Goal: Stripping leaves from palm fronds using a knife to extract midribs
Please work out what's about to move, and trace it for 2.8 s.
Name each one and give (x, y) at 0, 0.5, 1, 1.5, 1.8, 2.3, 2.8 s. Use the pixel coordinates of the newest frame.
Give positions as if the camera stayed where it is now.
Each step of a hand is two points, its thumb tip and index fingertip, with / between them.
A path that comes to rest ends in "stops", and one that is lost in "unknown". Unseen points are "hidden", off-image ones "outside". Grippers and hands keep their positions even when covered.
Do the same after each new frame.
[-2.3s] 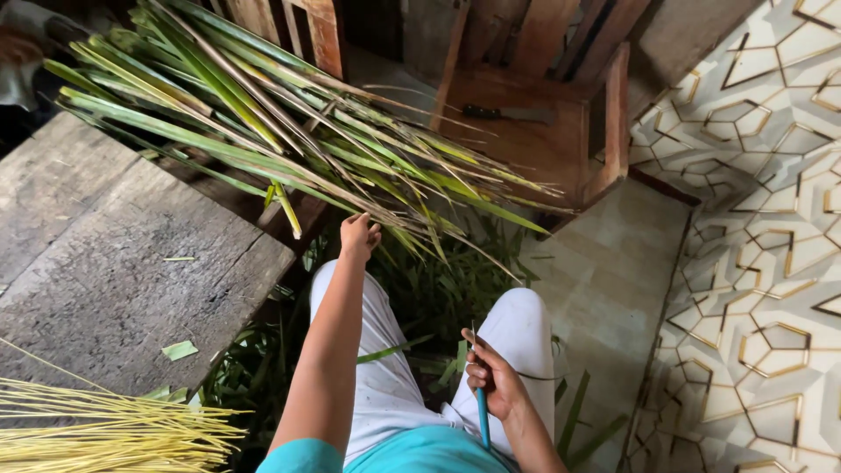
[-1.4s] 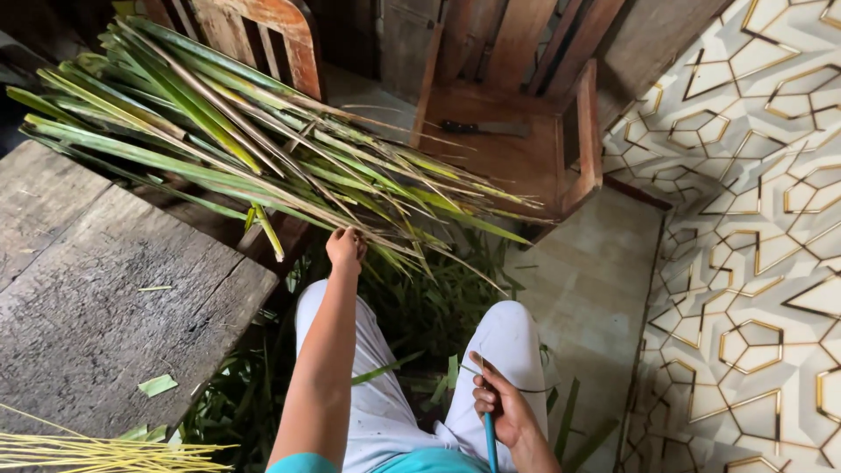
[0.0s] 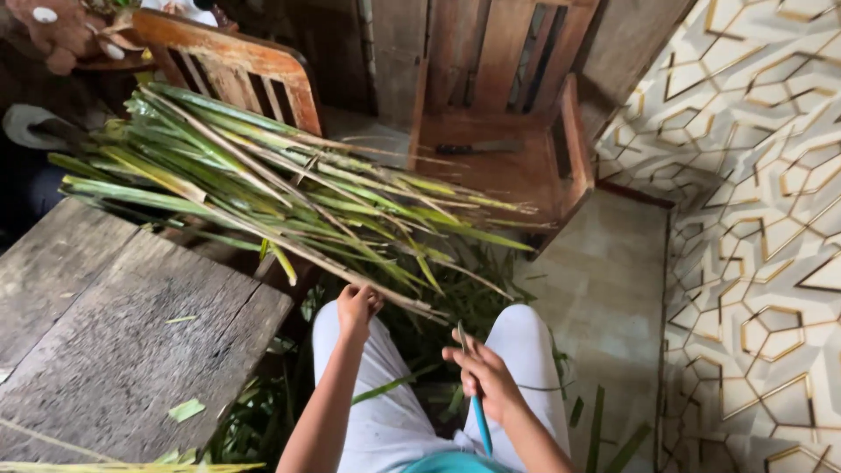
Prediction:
blue-handled knife: (473, 390) (462, 337) (476, 342) (476, 347) (482, 349) (517, 301) (454, 319)
green palm leaflet with dry tip: (296, 248) (293, 253) (303, 259) (311, 256) (305, 244) (302, 254) (314, 257)
left hand: (367, 287)/(366, 287) (386, 296)/(385, 292) (320, 259)/(323, 259) (321, 257)/(317, 264) (316, 245)/(315, 245) (323, 261)/(320, 262) (385, 300)/(380, 290)
right hand: (461, 356)/(455, 336) (442, 308)/(445, 300) (455, 317)/(461, 311) (462, 316)/(467, 307) (470, 316)/(472, 307) (499, 296)/(501, 301) (417, 313)/(420, 296)

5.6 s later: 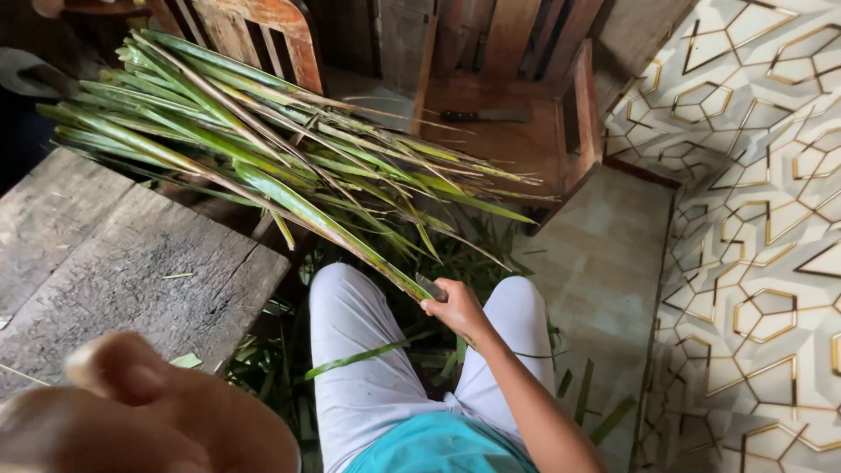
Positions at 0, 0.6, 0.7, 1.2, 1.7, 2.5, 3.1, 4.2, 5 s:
blue-handled knife: (449, 304) (447, 301) (447, 301) (444, 305) (467, 292) (489, 292) (526, 287) (623, 301) (465, 336)
green palm leaflet with dry tip: (342, 235) (340, 233) (341, 233) (344, 241) (369, 231) (371, 230) (382, 215) (420, 155) (438, 239)
yellow-green palm leaflet with brown edge: (361, 254) (360, 251) (360, 251) (371, 264) (386, 276) (189, 249) (166, 271) (211, 265) (211, 265)
left hand: (105, 369)/(144, 404) (367, 351)/(355, 349) (359, 303)/(354, 297) (389, 277)/(381, 280) (395, 286)/(374, 266) (315, 264)/(270, 252) (249, 246)/(222, 259) (357, 251)/(342, 237) (406, 371)/(408, 337)
right hand: (426, 306)/(428, 307) (422, 303)/(426, 306) (420, 301)/(424, 305) (414, 298)/(421, 303) (442, 288)/(444, 294) (465, 290)/(471, 297) (499, 280)/(498, 275) (626, 280)/(638, 254) (455, 305)/(447, 276)

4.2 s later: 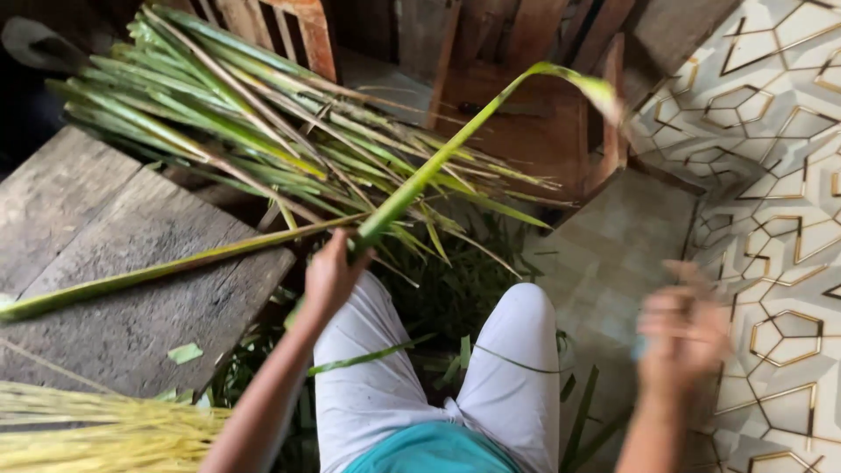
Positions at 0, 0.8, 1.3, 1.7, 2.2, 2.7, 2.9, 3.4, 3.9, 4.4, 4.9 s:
blue-handled knife: (654, 331) (479, 353) (486, 332) (456, 389) (453, 400) (454, 390) (456, 391) (476, 383) (479, 384) (475, 390) (469, 400)
green palm leaflet with dry tip: (440, 158) (455, 248) (538, 226) (488, 210) (534, 232) (508, 215) (524, 217) (485, 215) (494, 215) (514, 206) (535, 211)
left hand: (370, 256)/(355, 240) (415, 385)/(419, 349) (423, 381)/(432, 356) (416, 362)/(429, 358) (418, 368)/(425, 378) (424, 370)/(426, 379) (431, 371)/(427, 386) (424, 374)/(431, 367) (427, 381)/(434, 383) (425, 376)/(434, 380) (425, 369)/(432, 365)
right hand: (659, 309)/(674, 282) (471, 320)/(463, 288) (469, 318)/(470, 282) (438, 370)/(438, 360) (422, 388)/(425, 391) (436, 375)/(429, 374) (432, 370)/(428, 367) (451, 362)/(439, 340) (464, 349)/(454, 322) (462, 352)/(450, 331) (449, 373)/(436, 350)

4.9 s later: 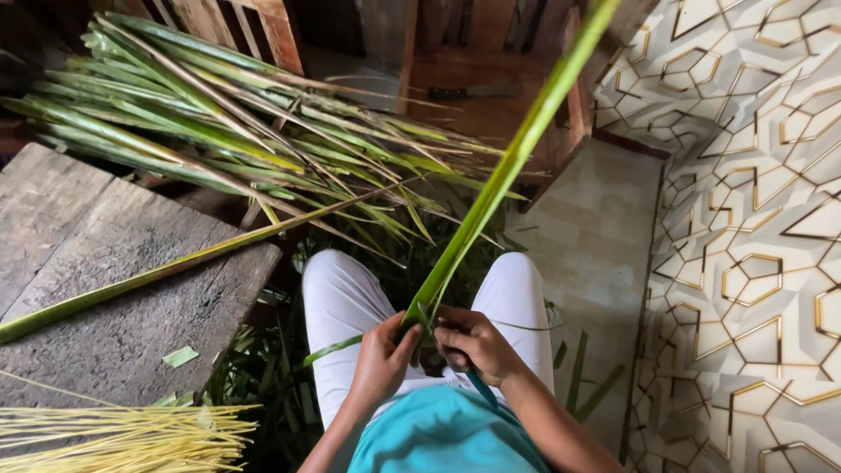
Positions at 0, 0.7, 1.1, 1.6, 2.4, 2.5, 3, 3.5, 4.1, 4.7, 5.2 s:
blue-handled knife: (460, 357) (464, 331) (457, 338) (465, 323) (446, 337) (449, 334) (446, 339) (463, 316) (472, 303) (470, 310) (452, 321)
green palm leaflet with dry tip: (506, 171) (455, 191) (469, 186) (470, 211) (435, 249) (437, 252) (428, 274) (433, 282) (427, 293) (428, 301) (428, 280)
left hand: (415, 330)/(422, 328) (410, 337)/(414, 348) (430, 308)/(420, 291) (417, 348)/(396, 313) (402, 328)/(409, 296) (401, 329)/(409, 298) (406, 341)/(404, 290) (394, 350)/(401, 319) (398, 350)/(407, 325) (408, 342)/(417, 310) (424, 315)/(427, 292)
right hand: (439, 334)/(425, 314) (452, 301)/(439, 281) (441, 310)/(427, 291) (451, 291)/(442, 264) (435, 302)/(428, 277) (440, 299)/(433, 279) (434, 302)/(429, 281) (454, 278)/(452, 269) (462, 270)/(456, 243) (462, 274)/(457, 253) (443, 286)/(441, 261)

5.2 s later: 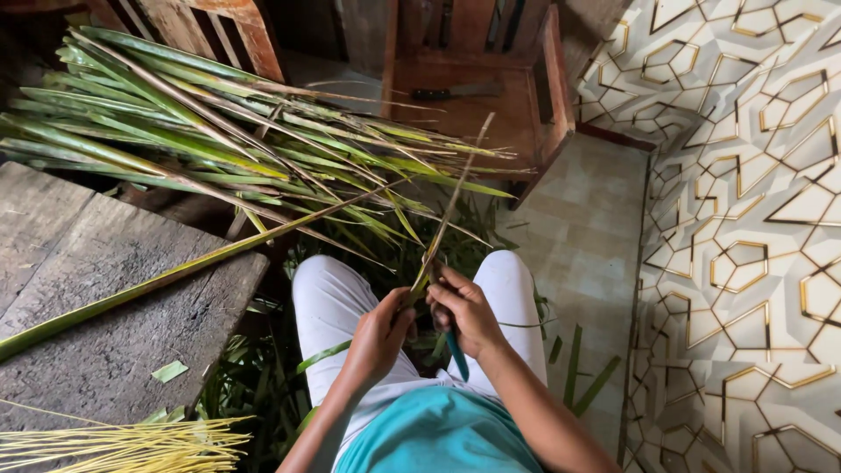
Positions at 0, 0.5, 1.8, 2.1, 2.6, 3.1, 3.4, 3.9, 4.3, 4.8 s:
blue-handled knife: (444, 322) (441, 329) (454, 300) (428, 333) (428, 326) (439, 321) (438, 320) (441, 311) (466, 281) (436, 338)
green palm leaflet with dry tip: (419, 282) (418, 286) (387, 286) (392, 281) (394, 290) (388, 288) (406, 295) (380, 316) (401, 299) (404, 299)
left hand: (415, 317)/(418, 295) (413, 310)/(418, 295) (386, 310)/(387, 293) (384, 299)/(394, 291) (394, 306)/(394, 297) (396, 304)/(394, 299) (406, 313)/(404, 311) (362, 277)/(346, 246) (387, 321)/(394, 329) (404, 304)/(416, 291)
right hand: (434, 288)/(431, 263) (430, 293)/(428, 267) (441, 273)/(436, 251) (415, 301)/(409, 266) (420, 295)/(415, 270) (433, 288)/(433, 259) (419, 288)/(428, 256) (430, 282)/(440, 251) (458, 255)/(463, 225) (422, 315)/(418, 279)

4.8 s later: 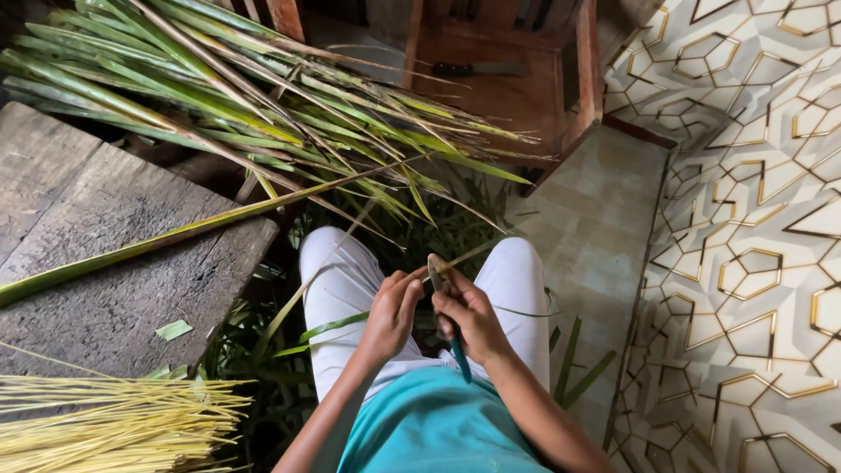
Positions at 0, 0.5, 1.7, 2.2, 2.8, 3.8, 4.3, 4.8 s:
blue-handled knife: (448, 319) (447, 324) (486, 260) (445, 320) (486, 277) (471, 291) (490, 264) (456, 299)
green palm leaflet with dry tip: (418, 279) (429, 279) (393, 296) (413, 280) (403, 296) (402, 295) (396, 298) (409, 298)
left hand: (418, 283)/(431, 271) (426, 287)/(424, 302) (382, 301)/(385, 316) (416, 280)/(420, 294) (399, 309)/(410, 300) (394, 314)/(404, 298) (382, 323)/(392, 311) (398, 317)/(407, 308)
right hand: (436, 295)/(433, 259) (432, 301)/(427, 297) (485, 230)/(483, 208) (428, 295)/(423, 265) (478, 244)/(476, 216) (456, 262)/(451, 234) (483, 233)/(478, 209) (441, 272)/(437, 231)

